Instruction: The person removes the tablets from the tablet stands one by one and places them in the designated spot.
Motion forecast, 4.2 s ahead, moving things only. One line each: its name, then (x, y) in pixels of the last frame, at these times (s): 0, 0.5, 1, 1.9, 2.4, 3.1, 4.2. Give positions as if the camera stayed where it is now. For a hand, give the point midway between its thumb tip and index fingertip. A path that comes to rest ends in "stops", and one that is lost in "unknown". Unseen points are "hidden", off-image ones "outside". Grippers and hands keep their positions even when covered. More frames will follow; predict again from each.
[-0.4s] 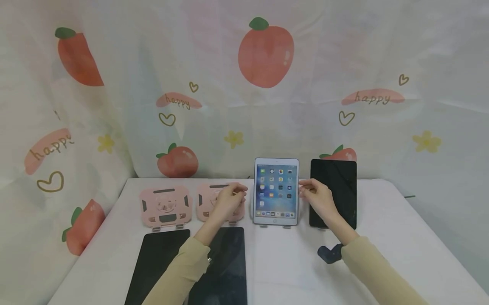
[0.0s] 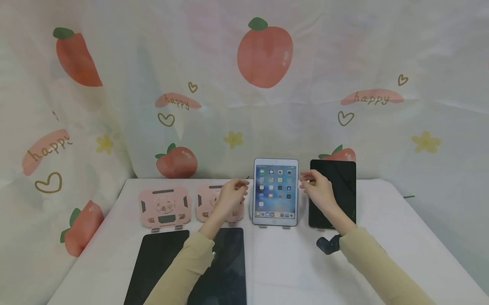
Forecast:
left hand: (256, 184) (258, 176) (260, 171) (262, 168) stops
right hand: (311, 177) (309, 171) stops

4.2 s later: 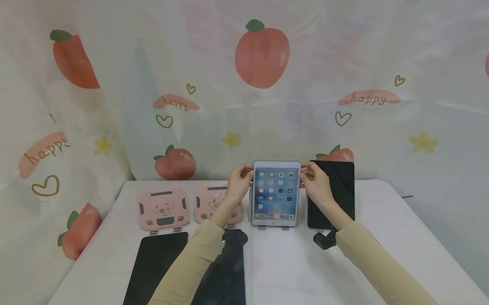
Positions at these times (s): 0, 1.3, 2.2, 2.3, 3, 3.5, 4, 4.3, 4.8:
white tablet with lit screen: (276, 193) (279, 208) (282, 230) (283, 232) (284, 249) (284, 258) (283, 264) stops
left hand: (262, 170) (264, 181) (264, 199) (265, 202) (265, 214) (264, 221) (263, 229) (263, 231) (263, 234)
right hand: (308, 170) (312, 182) (314, 198) (314, 200) (313, 214) (312, 221) (310, 229) (310, 231) (309, 234)

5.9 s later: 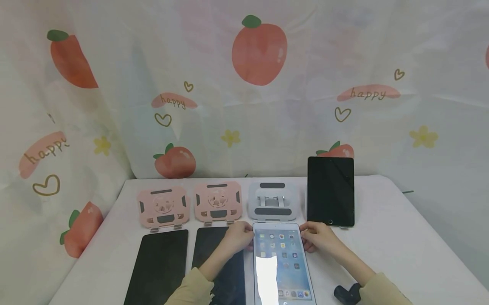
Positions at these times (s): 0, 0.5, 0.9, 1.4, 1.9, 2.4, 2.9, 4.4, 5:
left hand: (262, 232) (262, 232) (262, 232) (270, 227) (282, 222) (290, 213) (296, 202) (308, 175) (311, 165)
right hand: (309, 232) (309, 232) (310, 234) (318, 232) (334, 227) (348, 216) (355, 205) (364, 171) (365, 167)

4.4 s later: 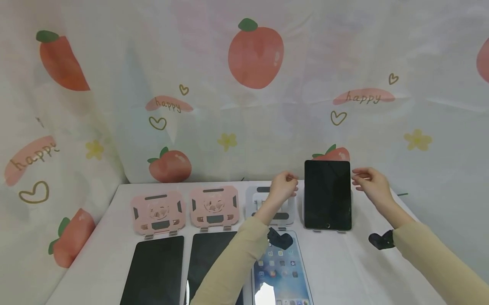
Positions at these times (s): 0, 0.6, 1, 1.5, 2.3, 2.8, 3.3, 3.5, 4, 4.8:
black tablet: (328, 195) (328, 195) (328, 195) (328, 195) (328, 196) (330, 196) (332, 195) (334, 196) (339, 204) (348, 227)
left hand: (305, 178) (308, 169) (312, 169) (313, 170) (314, 171) (317, 172) (320, 172) (321, 174) (326, 180) (330, 200)
right hand: (360, 173) (361, 169) (358, 169) (357, 169) (360, 169) (362, 171) (366, 171) (368, 172) (375, 178) (379, 196)

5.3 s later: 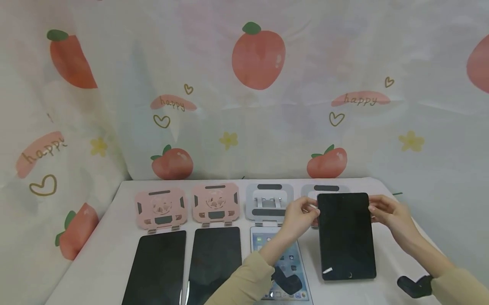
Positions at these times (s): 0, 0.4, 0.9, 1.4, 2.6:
black tablet: (346, 236) (349, 247) (350, 258) (350, 262) (348, 266)
left hand: (327, 208) (327, 217) (325, 226) (325, 231) (322, 238)
right hand: (373, 203) (370, 212) (367, 221) (368, 225) (367, 232)

